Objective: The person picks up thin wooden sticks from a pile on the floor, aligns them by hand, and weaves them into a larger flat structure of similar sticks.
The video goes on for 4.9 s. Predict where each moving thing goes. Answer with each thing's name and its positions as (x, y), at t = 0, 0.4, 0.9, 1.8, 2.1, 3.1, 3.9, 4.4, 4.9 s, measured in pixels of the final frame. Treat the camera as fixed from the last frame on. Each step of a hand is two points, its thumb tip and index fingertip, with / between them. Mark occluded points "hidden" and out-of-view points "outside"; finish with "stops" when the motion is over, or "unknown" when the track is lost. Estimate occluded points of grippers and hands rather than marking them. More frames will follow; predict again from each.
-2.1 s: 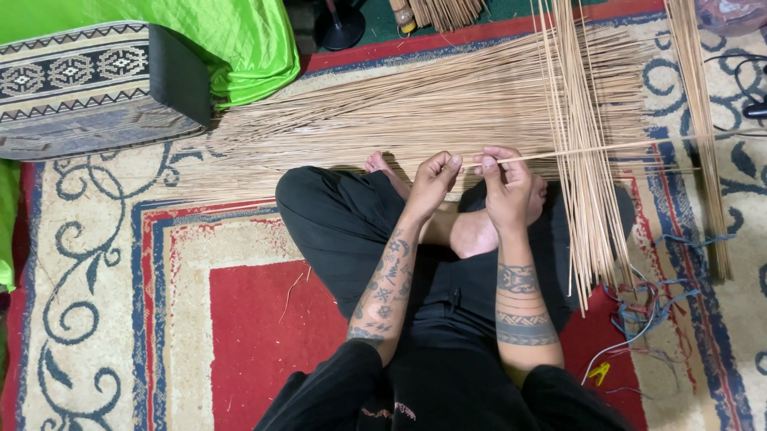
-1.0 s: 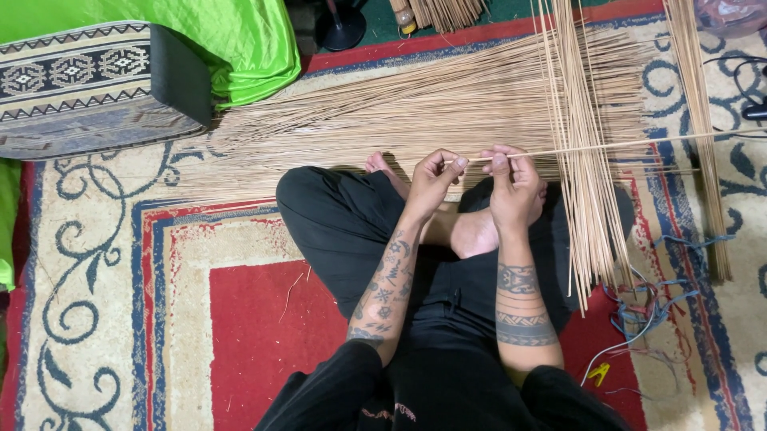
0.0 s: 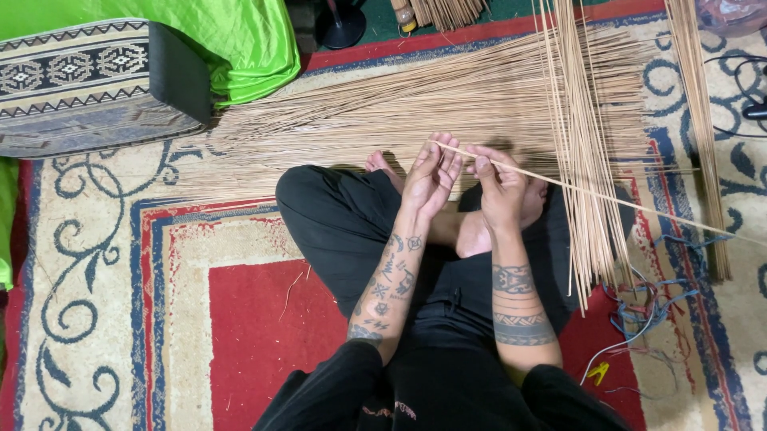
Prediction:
thin wooden stick: (605, 196) (554, 155) (576, 161) (530, 154) (529, 157) (513, 160) (523, 161) (532, 155) (515, 158)
left hand: (434, 146)/(439, 134) (336, 142)/(344, 137) (414, 138)/(428, 126) (398, 138)/(405, 131) (381, 138)/(392, 138) (317, 157)/(277, 168) (380, 142)/(372, 118) (403, 144)/(402, 134) (403, 144)/(408, 143)
right hand: (482, 155)/(478, 146) (567, 149)/(549, 145) (541, 150)/(523, 143) (557, 154)/(543, 147) (551, 154)/(537, 147) (530, 157)/(516, 150) (548, 156)/(535, 151) (552, 154)/(538, 149) (530, 154)/(515, 148)

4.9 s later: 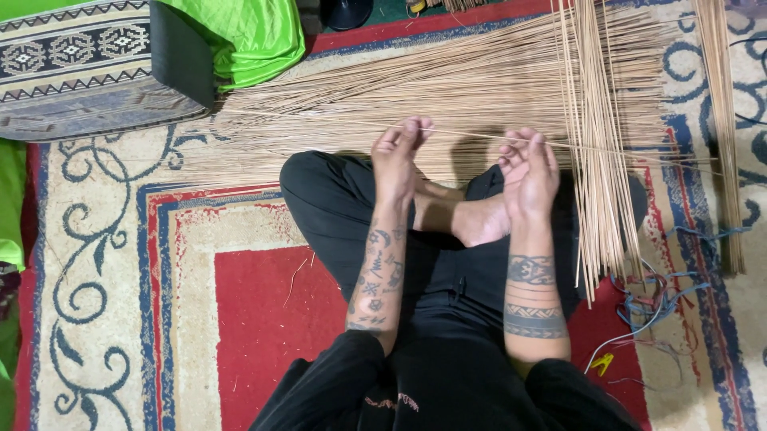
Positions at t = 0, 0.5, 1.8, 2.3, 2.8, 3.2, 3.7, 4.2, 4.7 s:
thin wooden stick: (527, 140) (438, 132) (206, 119) (383, 33) (626, 114) (626, 141) (613, 145) (600, 175) (581, 152)
left hand: (410, 124)/(415, 123) (453, 133)/(459, 122) (391, 122)/(391, 123) (377, 120)/(392, 108) (484, 167)/(499, 162) (450, 150)/(456, 146) (419, 128)/(425, 119) (395, 126)/(399, 119) (370, 130)/(370, 122)
right hand: (544, 136)/(528, 130) (511, 137)/(502, 132) (515, 143)/(572, 148) (486, 147)/(471, 143) (540, 139)/(543, 126) (545, 139)/(549, 130) (540, 141)/(544, 136) (518, 142)/(514, 135) (513, 142)/(503, 133)

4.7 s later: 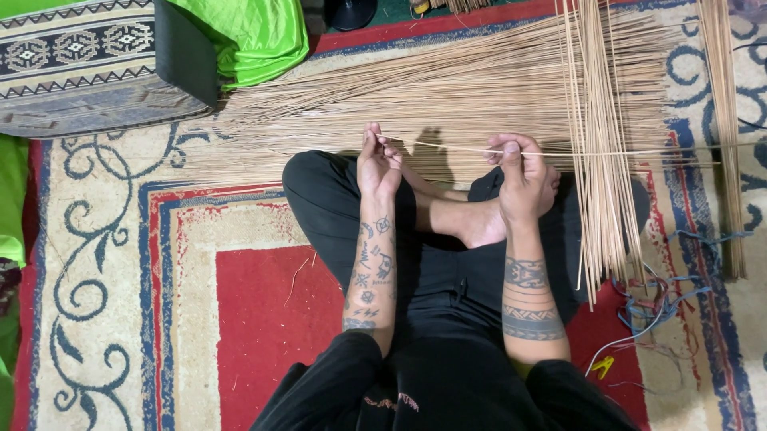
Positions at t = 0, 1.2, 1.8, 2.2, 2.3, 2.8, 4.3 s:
thin wooden stick: (581, 153) (574, 173) (559, 157) (552, 154) (549, 143) (533, 142) (441, 132)
left hand: (371, 131)/(371, 123) (436, 132)/(444, 124) (376, 125)/(384, 125) (424, 127)/(429, 124) (405, 126)/(411, 127) (434, 132)/(435, 128) (393, 117)/(393, 117)
right hand: (514, 143)/(504, 135) (489, 144)/(479, 142) (522, 139)/(512, 135) (517, 139)/(510, 132) (532, 139)/(529, 129) (517, 140)/(513, 132) (510, 149)/(518, 138)

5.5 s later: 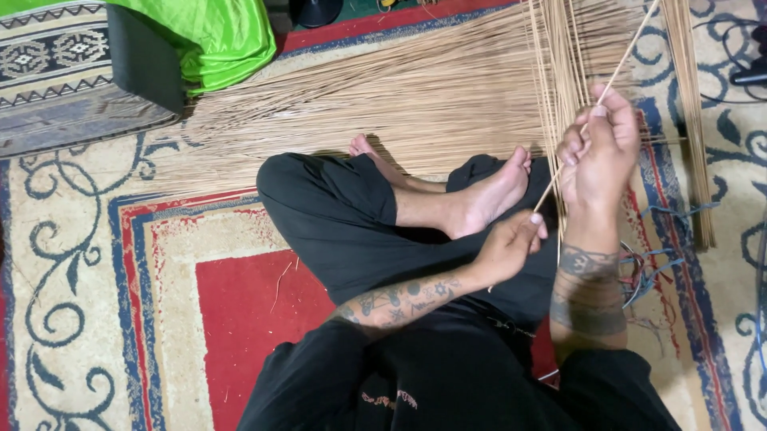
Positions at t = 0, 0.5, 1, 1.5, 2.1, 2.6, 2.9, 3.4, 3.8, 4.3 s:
thin wooden stick: (605, 92) (567, 75) (584, 86) hidden hidden hidden hidden hidden hidden hidden
left hand: (536, 215)/(542, 236) (510, 219)/(514, 240) (483, 188)/(482, 191) (403, 144)/(406, 132) (403, 148)/(405, 147) (410, 152)/(413, 151) (413, 160)/(409, 156) (409, 154)/(411, 141) (402, 140)/(404, 131) (376, 112)/(378, 113)
right hand: (590, 110)/(591, 92) (556, 96)/(553, 78) (583, 102)/(586, 83) (539, 125)/(549, 105) (432, 162)/(427, 146) (438, 154)/(434, 146) (438, 153)/(434, 153) (447, 146)/(442, 137) (448, 134)/(446, 133) (448, 129)/(446, 127)

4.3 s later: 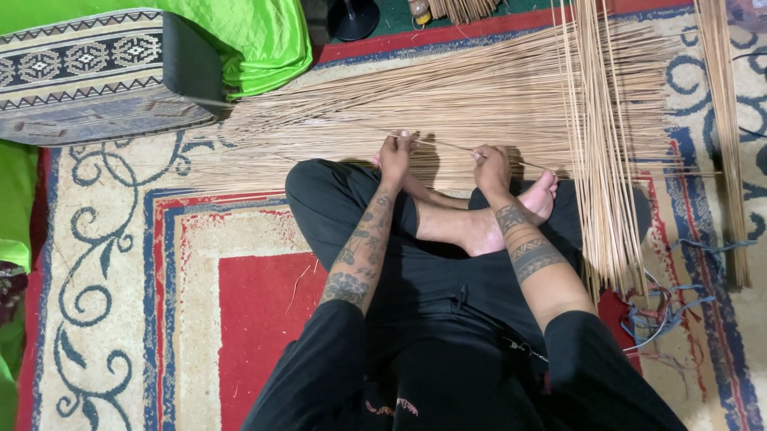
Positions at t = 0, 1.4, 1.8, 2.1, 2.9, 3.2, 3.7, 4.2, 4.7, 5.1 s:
thin wooden stick: (413, 139) (330, 125) (256, 113) (258, 120) (276, 139) (276, 140) (288, 138) (261, 111) (234, 92) (487, 34)
left hand: (407, 133)/(408, 134) (383, 132)/(384, 134) (421, 144)/(419, 137) (399, 135)/(397, 140) (397, 134)/(399, 131) (393, 135)/(396, 129) (415, 136)/(414, 137) (372, 127)/(375, 129) (337, 135)/(339, 128) (436, 171)/(437, 164)
right hand: (477, 153)/(474, 151) (468, 159)/(463, 151) (468, 161)/(462, 157) (471, 156)/(469, 146) (494, 145)/(497, 137) (502, 143)/(502, 135) (508, 144)/(531, 135) (451, 155)/(451, 147) (434, 162)/(427, 158) (466, 150)/(460, 137)

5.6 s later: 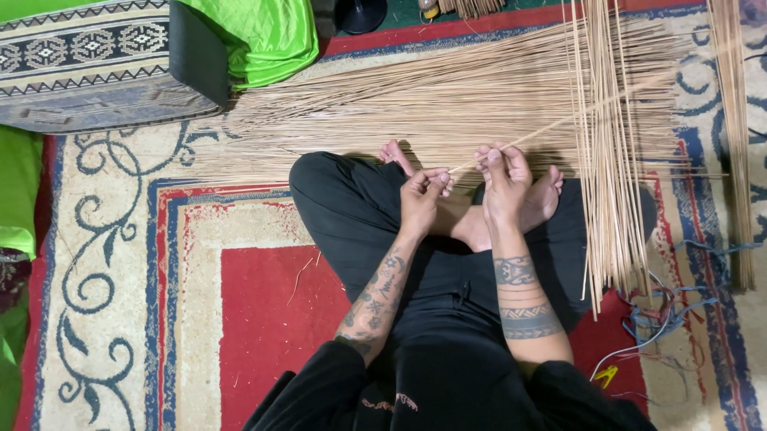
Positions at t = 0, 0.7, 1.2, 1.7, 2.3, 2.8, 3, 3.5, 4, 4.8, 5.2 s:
thin wooden stick: (617, 96) (621, 131) (593, 156) (565, 167) (536, 175) (546, 174) (545, 180) (545, 179) (544, 181) (554, 185) (551, 185)
left hand: (447, 175)/(447, 168) (433, 168)/(439, 176) (393, 155)/(403, 153) (398, 159)/(402, 156) (371, 127)/(379, 124) (440, 138)/(446, 130) (439, 137)/(441, 132) (459, 147)/(454, 138) (457, 153)/(452, 141) (474, 149)/(472, 141) (470, 150)/(474, 146)
right hand: (493, 152)/(496, 142) (482, 161)/(486, 156) (498, 160)/(502, 154) (506, 161)/(511, 155) (499, 163)/(502, 156) (510, 161)/(510, 154) (506, 161)/(505, 157) (497, 159)/(495, 161) (492, 163)/(492, 173) (498, 159)/(497, 155) (493, 158)/(493, 163)

